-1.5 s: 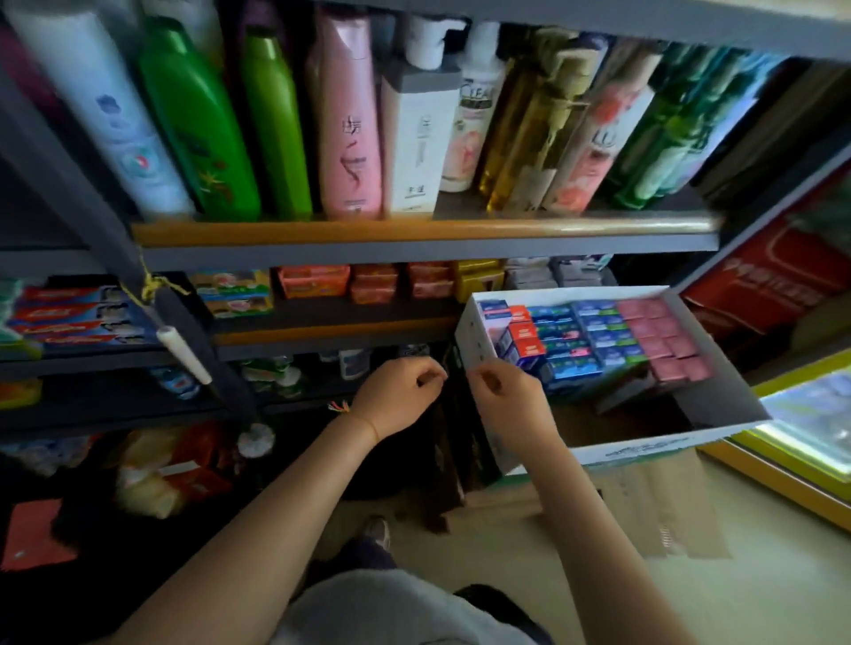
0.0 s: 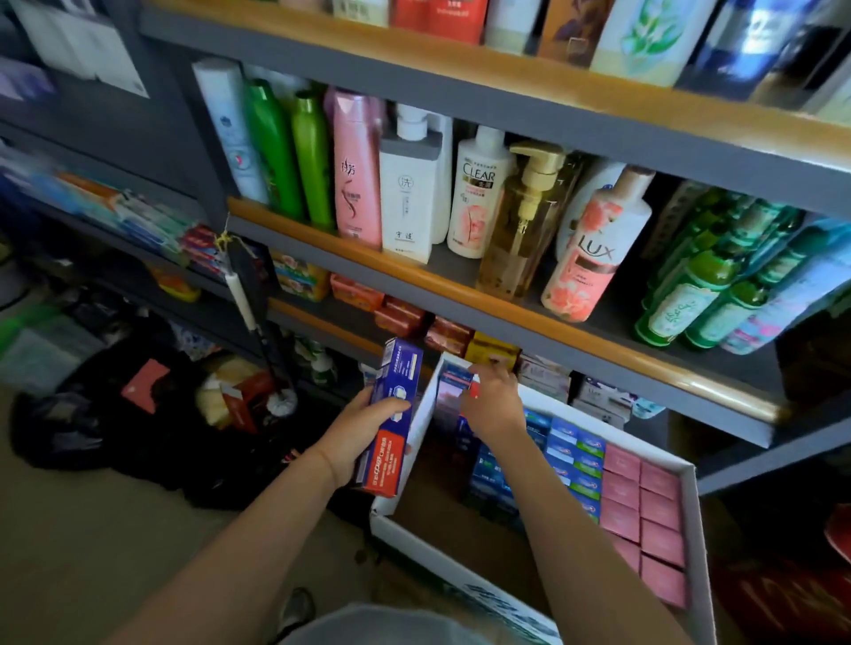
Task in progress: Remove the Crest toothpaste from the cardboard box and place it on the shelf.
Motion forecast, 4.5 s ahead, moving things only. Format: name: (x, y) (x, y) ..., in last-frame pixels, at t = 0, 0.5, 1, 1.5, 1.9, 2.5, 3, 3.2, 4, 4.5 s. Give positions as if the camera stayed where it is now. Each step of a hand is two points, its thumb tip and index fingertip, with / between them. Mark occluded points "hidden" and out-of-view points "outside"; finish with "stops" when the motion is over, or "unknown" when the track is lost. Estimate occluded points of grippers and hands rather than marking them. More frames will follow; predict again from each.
pink and blue Crest toothpaste box: (452, 390) (447, 391) (444, 391) (454, 313) (248, 383) outside outside outside outside outside
red and navy Zhonghua toothpaste box: (390, 418) (386, 422) (385, 422) (366, 389) (196, 393) outside outside outside outside outside
left hand: (411, 402)/(405, 392) (405, 403)/(396, 394) (407, 404)/(396, 395) (377, 367)/(382, 374) (207, 367)/(234, 378) outside outside outside outside outside
right hand: (462, 394)/(469, 370) (454, 390)/(464, 361) (454, 387)/(462, 356) (458, 279)/(480, 247) (268, 267)/(220, 288) outside outside outside/(14, 96) outside outside

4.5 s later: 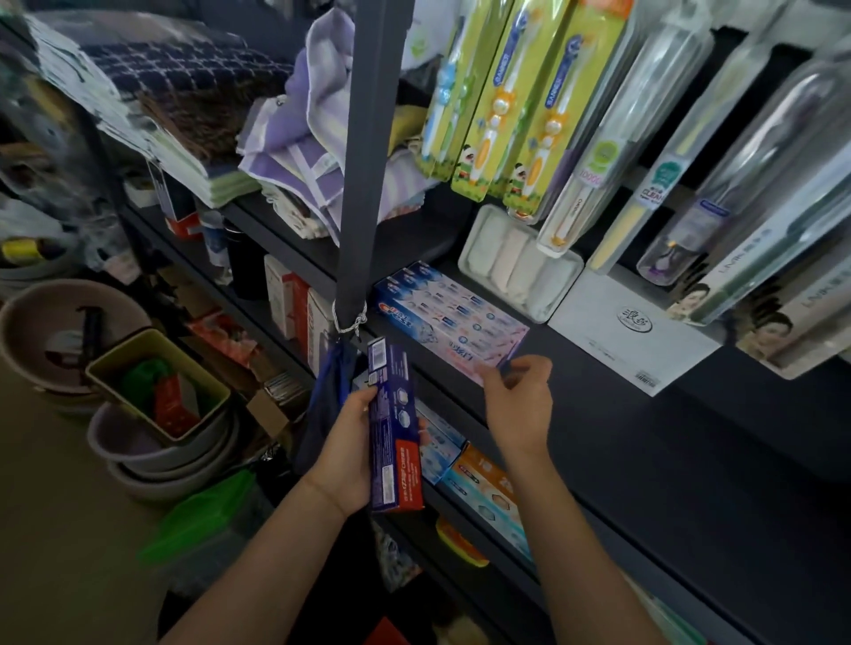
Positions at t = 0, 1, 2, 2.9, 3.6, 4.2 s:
red and navy Zhonghua toothpaste box: (395, 426) (467, 377) (461, 281) (470, 276) stops
left hand: (381, 385)/(413, 397) (464, 417)/(473, 340) (444, 364)/(449, 313) (445, 361)/(452, 307) outside outside
right hand: (488, 365)/(508, 367) (506, 352)/(511, 331) (498, 309)/(507, 306) (514, 334)/(544, 321) outside unknown

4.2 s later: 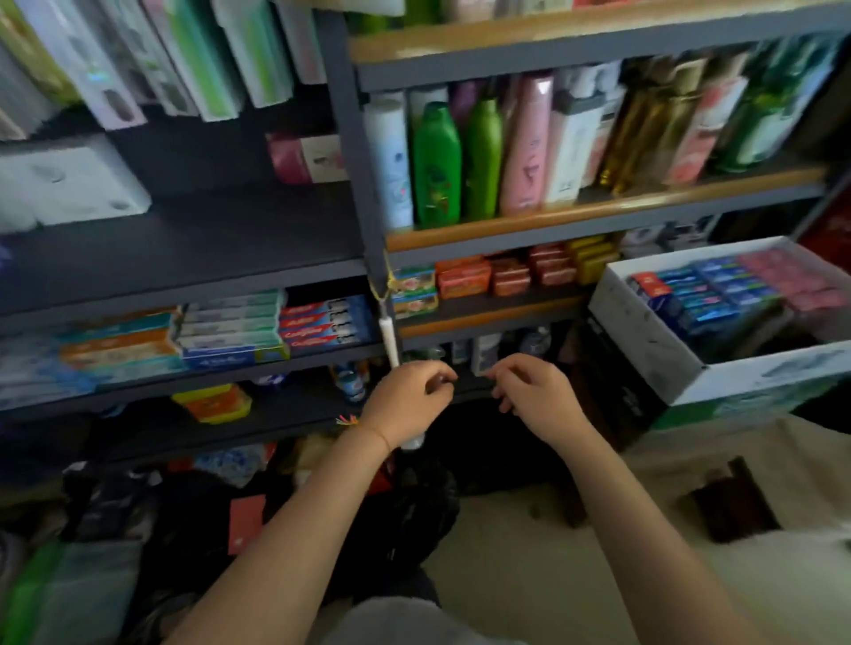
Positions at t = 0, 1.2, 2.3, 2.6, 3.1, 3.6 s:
red and navy Zhonghua toothpaste box: hidden hidden (712, 281) (717, 248) (494, 480) (252, 408)
red and navy Zhonghua toothpaste box: hidden hidden (699, 288) (702, 278) (513, 574) (245, 539)
left hand: (452, 381)/(459, 375) (656, 304)/(629, 277) (734, 289)/(682, 274) (757, 276)/(676, 255) (487, 512)/(537, 497) (214, 501)/(244, 489)
right hand: (500, 368)/(488, 378) (648, 290)/(645, 273) (690, 254)/(677, 238) (729, 201)/(708, 190) (467, 462)/(481, 498) (209, 369)/(224, 391)

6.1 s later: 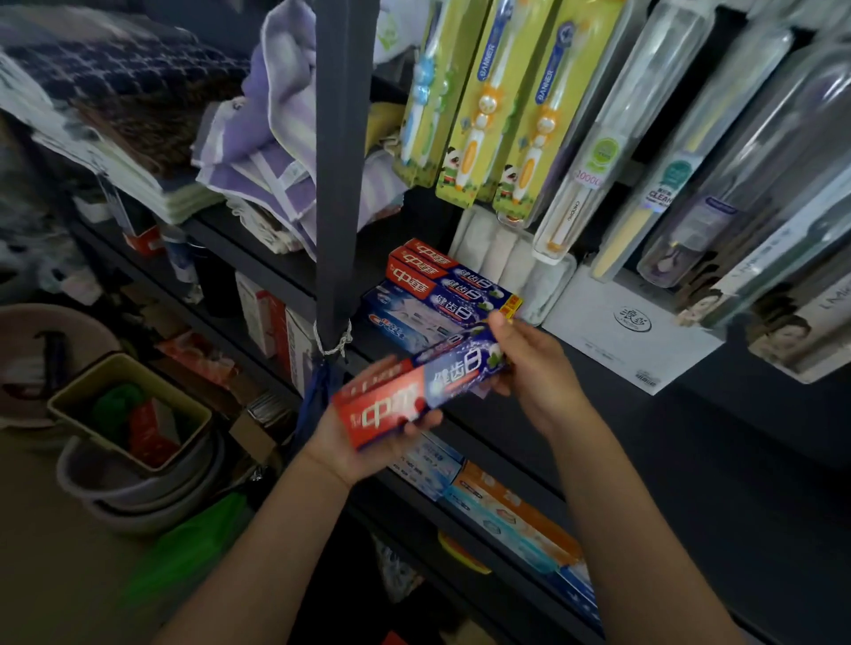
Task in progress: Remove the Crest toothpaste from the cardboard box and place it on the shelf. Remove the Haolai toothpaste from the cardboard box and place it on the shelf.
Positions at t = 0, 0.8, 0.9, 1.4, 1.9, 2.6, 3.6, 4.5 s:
red and navy Zhonghua toothpaste box: (423, 383) (437, 312) stops
left hand: (402, 365)/(431, 368) (402, 319)/(410, 315) (406, 321)/(414, 317) (423, 472)/(439, 476) outside outside outside outside
right hand: (490, 316)/(479, 339) (499, 352)/(506, 347) (503, 347)/(501, 348) (512, 510)/(489, 510) outside outside outside outside

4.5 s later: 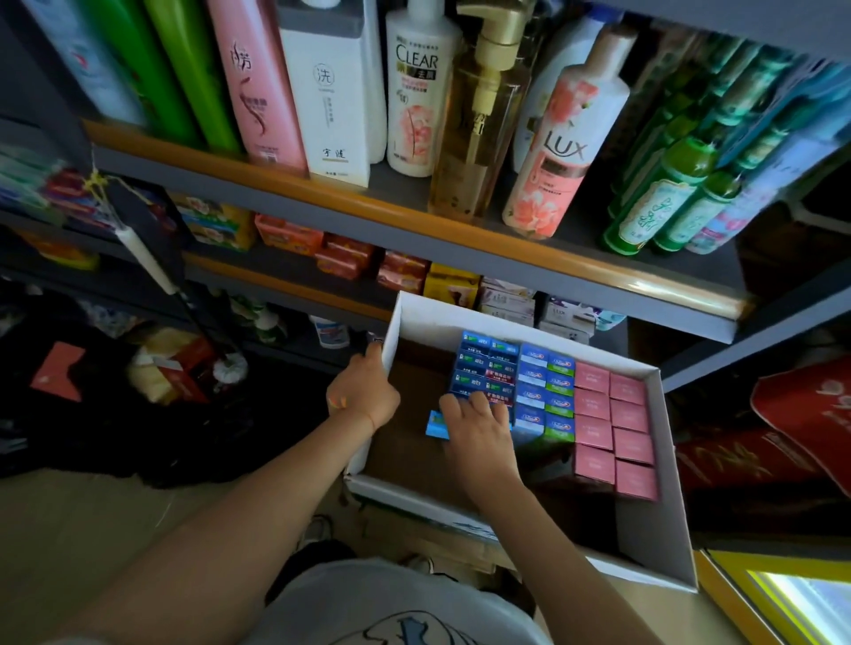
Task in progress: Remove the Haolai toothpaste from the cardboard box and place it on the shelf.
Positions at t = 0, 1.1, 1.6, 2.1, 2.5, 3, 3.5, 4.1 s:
green and blue Darlie (Haolai) toothpaste box: (439, 426) (385, 380) (382, 373) (274, 345) outside outside outside outside
green and blue Darlie (Haolai) toothpaste box: hidden hidden (441, 387) (277, 371) outside outside outside outside
left hand: (383, 383)/(378, 347) (395, 350)/(410, 360) (397, 352)/(404, 357) (303, 347)/(320, 314) outside outside outside outside
right hand: (449, 459)/(447, 413) (468, 438)/(468, 403) (439, 404)/(445, 367) (337, 228)/(341, 246) outside outside outside outside

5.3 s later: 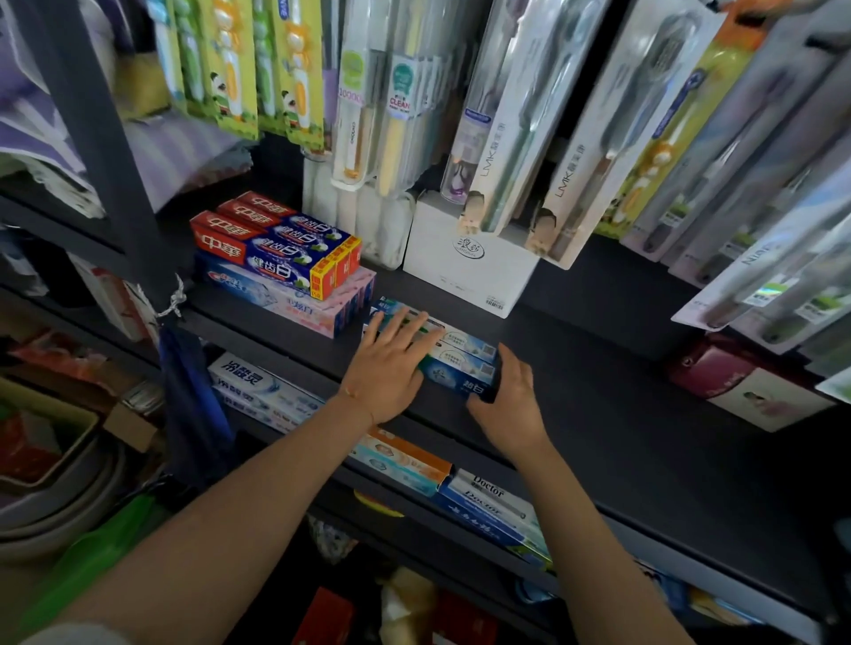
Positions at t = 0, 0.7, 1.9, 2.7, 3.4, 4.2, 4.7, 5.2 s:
green and blue Darlie (Haolai) toothpaste box: (439, 363) (442, 346) hidden hidden (420, 332) stops
left hand: (416, 365)/(439, 324) (421, 350)/(450, 302) outside outside outside outside unknown
right hand: (470, 398)/(503, 345) (497, 425)/(488, 414) outside outside outside outside outside outside

